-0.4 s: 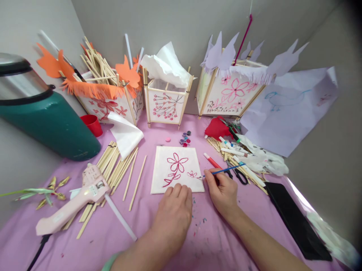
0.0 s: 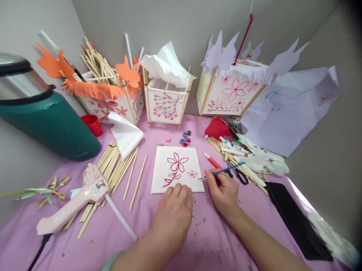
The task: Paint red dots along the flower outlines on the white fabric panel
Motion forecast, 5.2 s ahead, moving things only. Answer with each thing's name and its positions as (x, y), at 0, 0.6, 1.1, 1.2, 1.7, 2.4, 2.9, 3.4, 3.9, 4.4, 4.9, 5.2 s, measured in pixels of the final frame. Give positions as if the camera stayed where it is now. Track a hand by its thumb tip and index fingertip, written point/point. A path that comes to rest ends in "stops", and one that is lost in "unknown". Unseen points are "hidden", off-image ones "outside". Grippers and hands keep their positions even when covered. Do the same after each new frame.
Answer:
thin blue paintbrush: (221, 171) (219, 169) (221, 170) (221, 170) (220, 171) (220, 171) (218, 169) (225, 169) (229, 164) (215, 135) (201, 135) (200, 136)
left hand: (189, 202)/(190, 195) (188, 201)/(190, 195) (189, 200)/(190, 192) (189, 201)/(190, 192) (189, 201)/(190, 192) (190, 201)/(189, 194) (189, 201)/(189, 195) (189, 201)/(189, 195) (184, 199)/(187, 199) stops
right hand: (208, 174)/(206, 178) (202, 174)/(202, 178) (204, 172)/(203, 177) (203, 173)/(202, 177) (204, 173)/(203, 177) (205, 175)/(204, 180) (202, 173)/(201, 178) (207, 171)/(206, 174) (213, 165)/(211, 165) (201, 138)/(198, 141) (191, 138)/(189, 140) (191, 138)/(189, 141)

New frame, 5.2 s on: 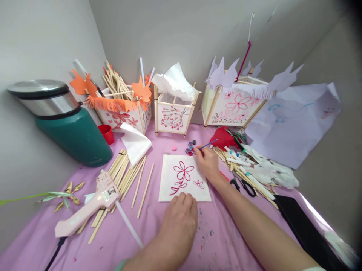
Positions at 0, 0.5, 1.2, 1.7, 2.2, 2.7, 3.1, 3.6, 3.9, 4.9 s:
thin blue paintbrush: (205, 146) (228, 173) (224, 175) (222, 175) (217, 176) (216, 177) (219, 176) (226, 162) (219, 146) (224, 175)
right hand: (197, 148)/(195, 150) (213, 175)/(211, 178) (208, 180)/(208, 183) (206, 180)/(206, 186) (202, 181)/(202, 186) (203, 183)/(203, 188) (207, 180)/(206, 185) (212, 164)/(210, 166) (205, 149)/(202, 151) (209, 178)/(209, 182)

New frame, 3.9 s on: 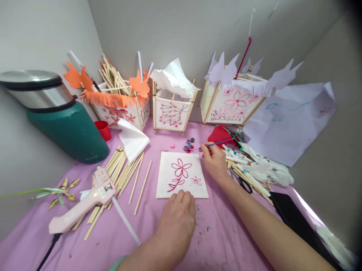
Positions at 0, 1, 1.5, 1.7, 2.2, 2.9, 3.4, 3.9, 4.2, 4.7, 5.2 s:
thin blue paintbrush: (217, 143) (221, 171) (219, 172) (216, 173) (212, 173) (213, 173) (218, 172) (212, 174) (210, 173) (210, 172) (214, 171)
right hand: (203, 146)/(200, 148) (207, 175)/(206, 179) (205, 176)/(205, 181) (203, 177)/(203, 182) (199, 179)/(199, 185) (201, 178)/(200, 184) (205, 177)/(204, 181) (200, 179)/(200, 184) (197, 179)/(198, 186) (198, 177)/(199, 183) (202, 176)/(202, 181)

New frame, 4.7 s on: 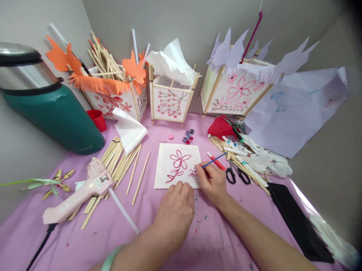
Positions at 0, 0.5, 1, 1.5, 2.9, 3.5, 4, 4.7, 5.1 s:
thin blue paintbrush: (210, 163) (214, 161) (218, 137) (203, 134) (217, 159) (213, 159) stops
right hand: (197, 168)/(198, 174) (201, 167)/(201, 172) (204, 141)/(201, 143) (194, 137)/(193, 139) (203, 164)/(202, 169) (199, 164)/(199, 168) (198, 165)/(197, 170) (203, 165)/(202, 170) (201, 165)/(201, 170)

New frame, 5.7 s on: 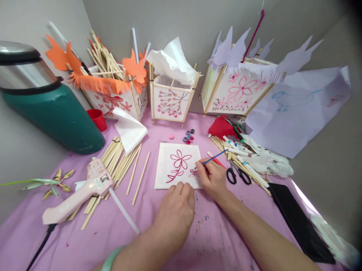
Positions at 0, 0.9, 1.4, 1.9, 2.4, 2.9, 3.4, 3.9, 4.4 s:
thin blue paintbrush: (211, 160) (213, 159) (214, 159) (216, 159) (215, 159) (218, 159) (214, 131) (203, 132) (230, 157)
right hand: (198, 165)/(197, 169) (200, 164)/(199, 167) (202, 165)/(201, 169) (204, 164)/(203, 168) (203, 164)/(201, 165) (204, 162)/(202, 164) (201, 135)/(198, 138) (194, 135)/(193, 139) (214, 159)/(211, 162)

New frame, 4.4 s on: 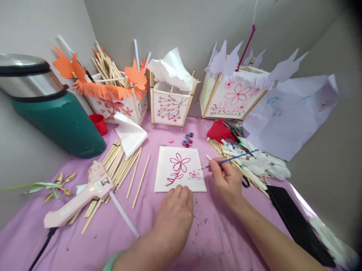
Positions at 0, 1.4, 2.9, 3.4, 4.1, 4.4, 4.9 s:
thin blue paintbrush: (227, 160) (219, 172) (214, 173) (220, 169) (214, 170) stops
left hand: (189, 204)/(190, 200) (184, 203)/(183, 206) stops
right hand: (212, 162)/(210, 165) (204, 175)/(202, 178) (200, 177)/(200, 184) (205, 173)/(203, 176) (200, 175)/(200, 181) (200, 175)/(199, 180) (203, 174)/(203, 181)

